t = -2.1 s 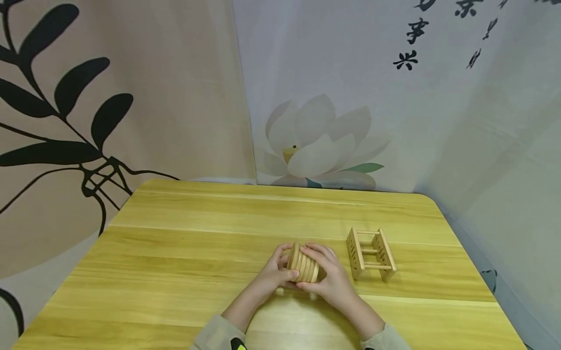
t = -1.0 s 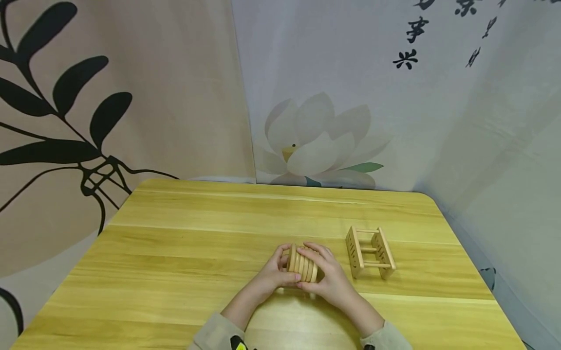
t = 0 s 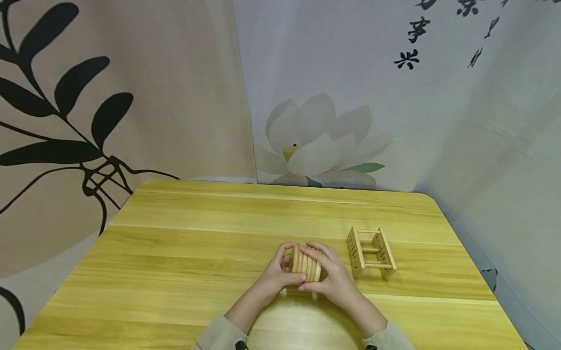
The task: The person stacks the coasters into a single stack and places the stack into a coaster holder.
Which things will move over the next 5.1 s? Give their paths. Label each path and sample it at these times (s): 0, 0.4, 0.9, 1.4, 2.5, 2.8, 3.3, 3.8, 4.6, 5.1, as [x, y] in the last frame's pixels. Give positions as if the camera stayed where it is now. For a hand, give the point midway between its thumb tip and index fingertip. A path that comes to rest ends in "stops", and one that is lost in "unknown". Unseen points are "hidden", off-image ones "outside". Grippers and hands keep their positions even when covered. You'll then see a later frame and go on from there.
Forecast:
stack of round wooden coasters: [306, 264] [308, 263] [312, 262] [314, 260] [333, 254] [337, 252] [347, 249] [357, 246] [373, 240] [377, 239]
left hand: [297, 259] [299, 258] [302, 255] [305, 254] [323, 247] [328, 245] [340, 243] [351, 240] [366, 234] [371, 232]
right hand: [296, 268] [297, 266] [301, 263] [303, 262] [322, 258] [327, 257] [337, 252] [347, 249] [363, 243] [367, 240]

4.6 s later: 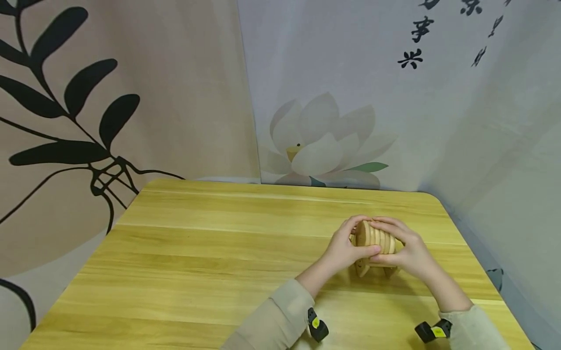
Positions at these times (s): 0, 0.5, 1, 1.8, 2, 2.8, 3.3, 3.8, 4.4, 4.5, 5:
right hand: [366, 242] [370, 239] [372, 237] [375, 239] [374, 241] [373, 244] [372, 244] [372, 247] [372, 246] [373, 245] [381, 239]

